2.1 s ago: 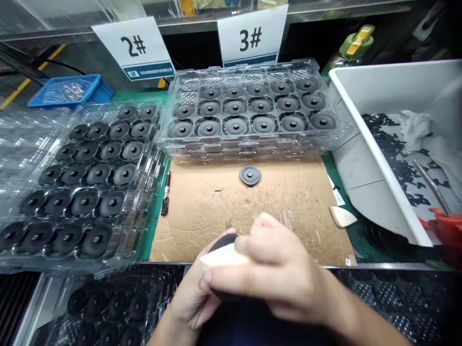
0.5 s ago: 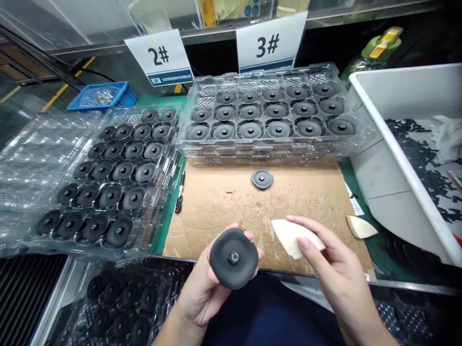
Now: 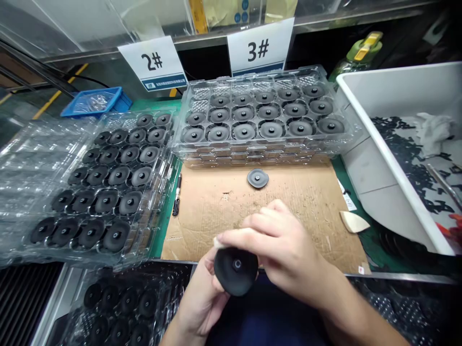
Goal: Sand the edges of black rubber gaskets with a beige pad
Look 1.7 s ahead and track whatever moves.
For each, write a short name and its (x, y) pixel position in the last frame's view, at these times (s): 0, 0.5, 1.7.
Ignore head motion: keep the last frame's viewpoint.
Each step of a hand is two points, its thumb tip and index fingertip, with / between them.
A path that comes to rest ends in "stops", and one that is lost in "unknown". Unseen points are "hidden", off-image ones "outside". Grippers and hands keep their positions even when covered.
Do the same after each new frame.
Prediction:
right hand: (231, 265)/(207, 263) (230, 263)/(207, 264) (225, 260)/(205, 242)

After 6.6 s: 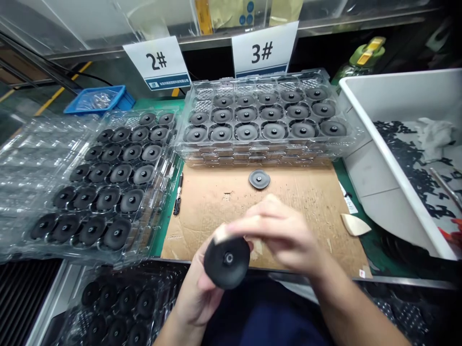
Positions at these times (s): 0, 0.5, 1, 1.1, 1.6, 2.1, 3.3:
black rubber gasket: (227, 260) (222, 247) (215, 252) (213, 253) (210, 258) (237, 269) (228, 338)
beige wedge-shaped sanding pad: (222, 234) (267, 221) (196, 262) (233, 273) (238, 225) (242, 223) (242, 223)
left hand: (206, 276)/(225, 229) (203, 265)/(218, 223) unknown
right hand: (255, 233)/(227, 237) (262, 234)/(250, 215) (227, 276)/(204, 254) (244, 277)/(219, 265) (248, 225)/(238, 215) (259, 239)/(248, 235) (237, 301)/(231, 284)

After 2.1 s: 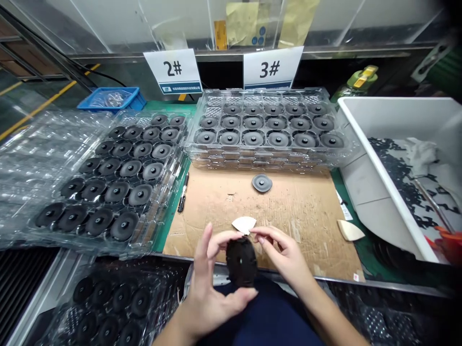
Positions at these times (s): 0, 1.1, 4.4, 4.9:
black rubber gasket: (242, 261) (234, 323) outside (248, 242)
left hand: (244, 287)/(209, 226) (216, 337)/outside outside/(235, 324) (248, 263)/(261, 254)
right hand: (262, 237)/(251, 233) (243, 288)/(236, 275) outside/(256, 299) (257, 241)/(237, 238)

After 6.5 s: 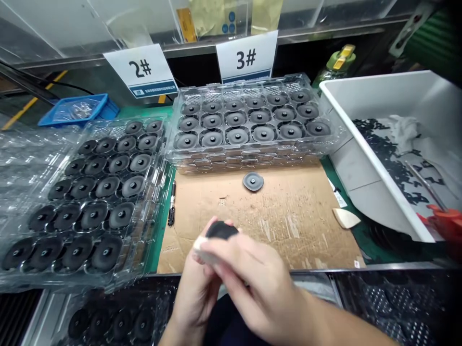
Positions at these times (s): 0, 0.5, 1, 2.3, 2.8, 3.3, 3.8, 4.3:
black rubber gasket: (222, 235) (230, 252) hidden (228, 238) (227, 252) (224, 257) (221, 263) hidden
beige wedge-shaped sanding pad: (206, 251) (253, 257) (209, 260) (218, 251) (238, 237) (192, 253) (249, 225) hidden
left hand: (220, 253)/(215, 223) (220, 266)/(224, 229) unknown
right hand: (229, 263)/(207, 243) (259, 264)/(237, 255) (234, 256)/(211, 252) (233, 256)/(214, 238) (248, 256)/(226, 244) (226, 255)/(205, 249) (256, 237)/(238, 227) (232, 272)/(205, 263)

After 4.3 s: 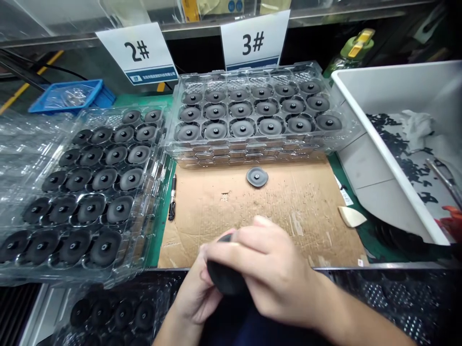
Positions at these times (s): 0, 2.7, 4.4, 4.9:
black rubber gasket: hidden (236, 267) hidden (233, 236)
beige wedge-shaped sanding pad: hidden (242, 257) (253, 250) (263, 256)
right hand: (240, 276)/(210, 265) (271, 262)/(238, 253) (255, 281)/(229, 269) (266, 250)/(255, 243)

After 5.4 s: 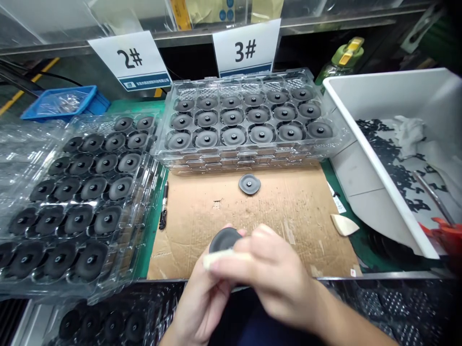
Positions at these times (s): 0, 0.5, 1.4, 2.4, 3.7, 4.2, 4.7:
black rubber gasket: (225, 245) (214, 248) (221, 274) (217, 247) (214, 264) (233, 278) hidden
beige wedge-shaped sanding pad: (220, 259) (254, 237) (236, 297) (247, 250) (222, 293) (237, 248) (194, 277)
left hand: (221, 253)/(222, 228) (201, 251)/(208, 228) (217, 288)/(217, 244) (197, 257)/(214, 230) (217, 273)/(218, 244) (219, 283)/(227, 245) unknown
right hand: (259, 267)/(228, 265) (258, 236)/(247, 228) (251, 304)/(226, 293) (255, 253)/(245, 244) (225, 288)/(202, 279) (261, 279)/(235, 259) (237, 274)/(206, 269)

